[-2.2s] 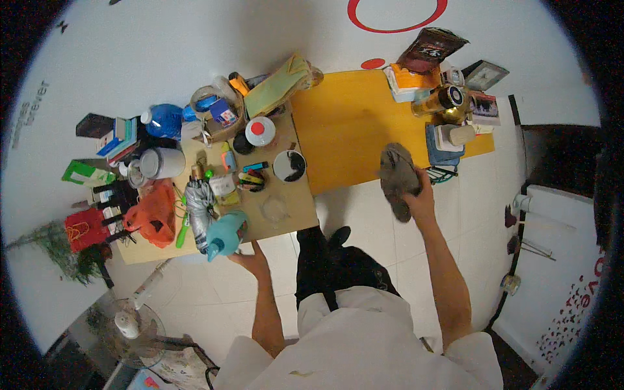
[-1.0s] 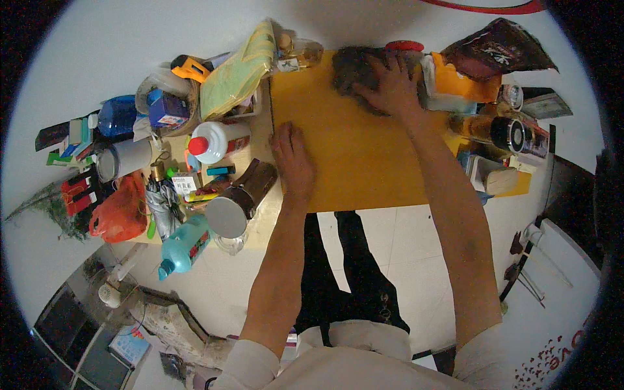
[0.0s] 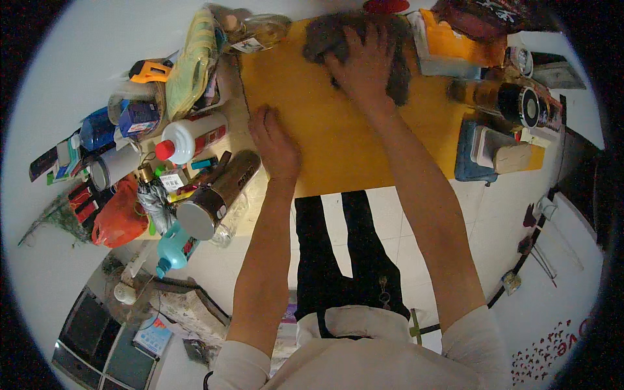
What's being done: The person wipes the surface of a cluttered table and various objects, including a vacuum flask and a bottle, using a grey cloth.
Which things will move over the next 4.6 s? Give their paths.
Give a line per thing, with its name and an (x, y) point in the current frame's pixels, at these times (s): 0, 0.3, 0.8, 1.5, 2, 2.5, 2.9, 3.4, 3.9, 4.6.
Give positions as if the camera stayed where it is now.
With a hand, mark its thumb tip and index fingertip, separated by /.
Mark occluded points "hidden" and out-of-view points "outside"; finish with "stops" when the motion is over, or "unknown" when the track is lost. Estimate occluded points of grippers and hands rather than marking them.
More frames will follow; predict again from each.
grey cloth: (358, 54) (354, 136) (336, 83) (376, 179) (375, 93) (327, 53) (307, 94) (317, 121) (324, 91) (315, 171)
left hand: (279, 128)/(273, 109) (274, 130)/(267, 112) (272, 130)/(259, 113) (274, 124)/(260, 112) (275, 122)/(264, 111) (275, 123)/(264, 112) (272, 125)/(258, 113) (271, 126)/(254, 116) (266, 119)/(260, 107) (295, 87)/(274, 80)
right hand: (331, 57)/(349, 30) (333, 166)/(340, 132) (310, 91)/(320, 62) (373, 197)/(376, 169) (369, 111)/(382, 77) (317, 67)/(310, 37) (304, 115)/(290, 86) (321, 145)/(300, 130) (317, 103)/(310, 76) (284, 190)/(275, 178)

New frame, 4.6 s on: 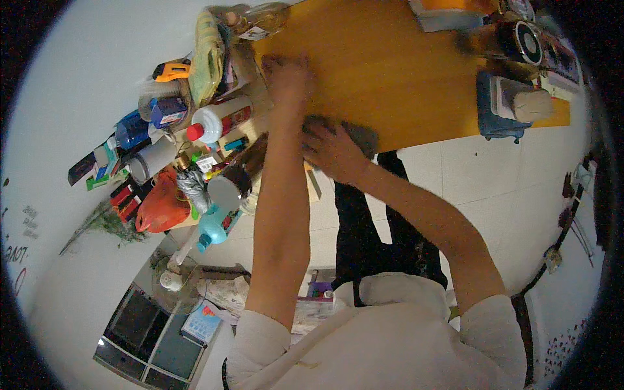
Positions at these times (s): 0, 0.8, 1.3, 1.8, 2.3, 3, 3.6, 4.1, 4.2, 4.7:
grey cloth: (339, 138) (406, 104) (406, 108) (391, 63) (386, 19) (386, 23) (347, 27) (335, 22) (329, 19) (343, 46)
left hand: (308, 64)/(288, 62) (307, 73)/(277, 59) (305, 75)/(285, 62) (304, 75)/(293, 64) (313, 78)/(298, 65) (311, 77)/(298, 67) (300, 77)/(285, 67) (290, 75)/(279, 67) stops
right hand: (312, 159)/(302, 149) (397, 122)/(403, 97) (397, 124)/(402, 101) (381, 79)/(390, 50) (376, 15)/outside (377, 18)/outside (344, 44)/(319, 29) (348, 43)/(317, 17) (340, 40)/(306, 8) (338, 72)/(317, 58)

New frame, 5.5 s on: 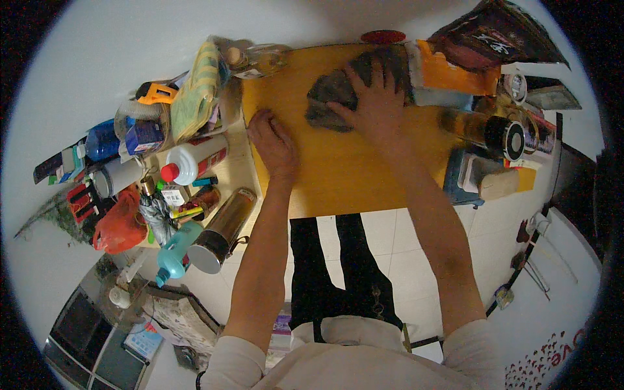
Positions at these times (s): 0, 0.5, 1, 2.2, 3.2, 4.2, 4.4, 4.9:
grey cloth: (355, 88) (360, 80) (360, 75) (349, 131) (363, 173) (364, 119) (369, 173) (380, 117)
right hand: (338, 108)/(350, 71) (361, 91)/(380, 56) (369, 76)/(376, 54) (348, 155)/(342, 132) (373, 194)/(379, 171) (342, 130)/(336, 110) (352, 197)/(338, 188) (351, 124)/(355, 98)

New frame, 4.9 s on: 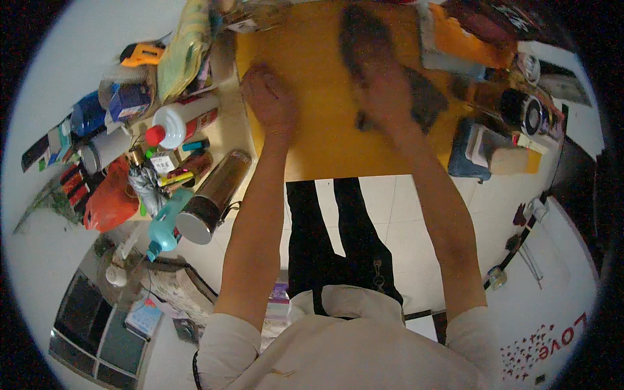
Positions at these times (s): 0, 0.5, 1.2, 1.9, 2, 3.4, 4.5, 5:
grey cloth: (388, 76) (365, 122) (357, 45) (411, 106) (412, 97) (308, 134) (313, 142) (313, 142)
left hand: (270, 76)/(267, 67) (267, 75)/(264, 68) (268, 78)/(265, 70) (267, 75)/(262, 67) (269, 74)/(264, 67) (313, 186)/(309, 166) (259, 241)/(252, 228) (191, 218)/(171, 216)
right hand: (355, 81)/(360, 54) (373, 134)/(403, 103) (359, 56)/(374, 24) (397, 122)/(413, 103) (402, 111)/(421, 93) (314, 163)/(295, 144) (286, 212)/(277, 181) (303, 199)/(304, 178)

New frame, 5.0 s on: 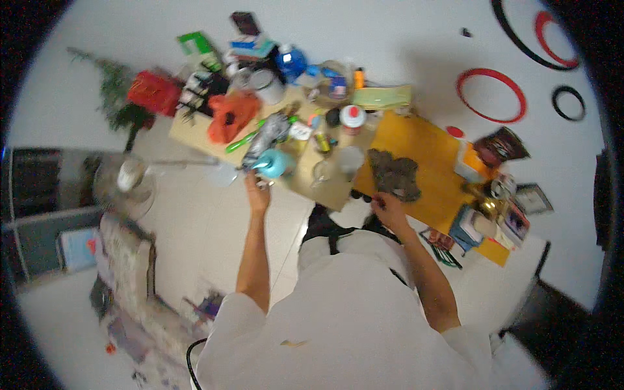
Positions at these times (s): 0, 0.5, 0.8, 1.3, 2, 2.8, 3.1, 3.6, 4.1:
steel vacuum flask: (349, 162) (349, 162) (348, 164) (350, 162) (430, 130) (431, 115) stops
left hand: (271, 183)/(258, 170) (272, 179)/(273, 168) (261, 171)/(265, 153) (269, 189)/(268, 180) (272, 233)/(271, 227) (276, 249)/(275, 243) (274, 240)/(273, 234) (274, 242)/(273, 237) (280, 240)/(279, 235)
right hand: (372, 206)/(376, 197) (364, 196)/(371, 183) (345, 179)/(367, 154) (342, 175)/(352, 149) (423, 133)/(442, 119) (421, 113)/(444, 105) (421, 111)/(444, 103) (418, 109)/(440, 100) (420, 111)/(443, 105)

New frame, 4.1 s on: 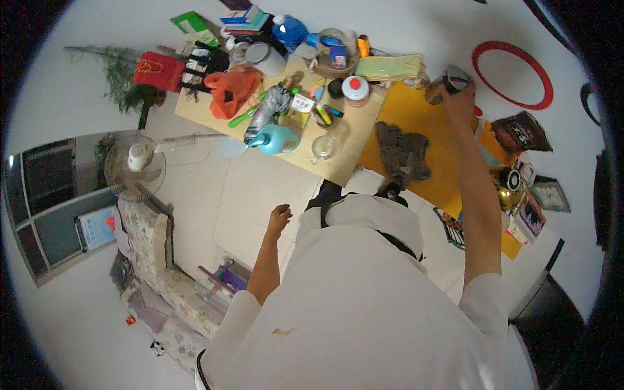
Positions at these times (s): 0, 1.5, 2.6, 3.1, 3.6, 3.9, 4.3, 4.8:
clear stemmed glass: (323, 148) (439, 139) (457, 99) (464, 105) stops
left hand: (287, 210)/(287, 205) (356, 171)/(358, 158) (280, 207)/(279, 203) (290, 197)/(290, 194) (299, 168)/(292, 159) (277, 153)/(266, 146) (291, 187)/(291, 184) (356, 191)/(355, 186)
right hand: (437, 83)/(463, 78) (424, 142)/(417, 144) (430, 102)/(435, 105) (437, 164)/(438, 165) (438, 184)/(438, 184) (438, 197)/(439, 197) (478, 226)/(482, 226) (514, 228)/(498, 226)

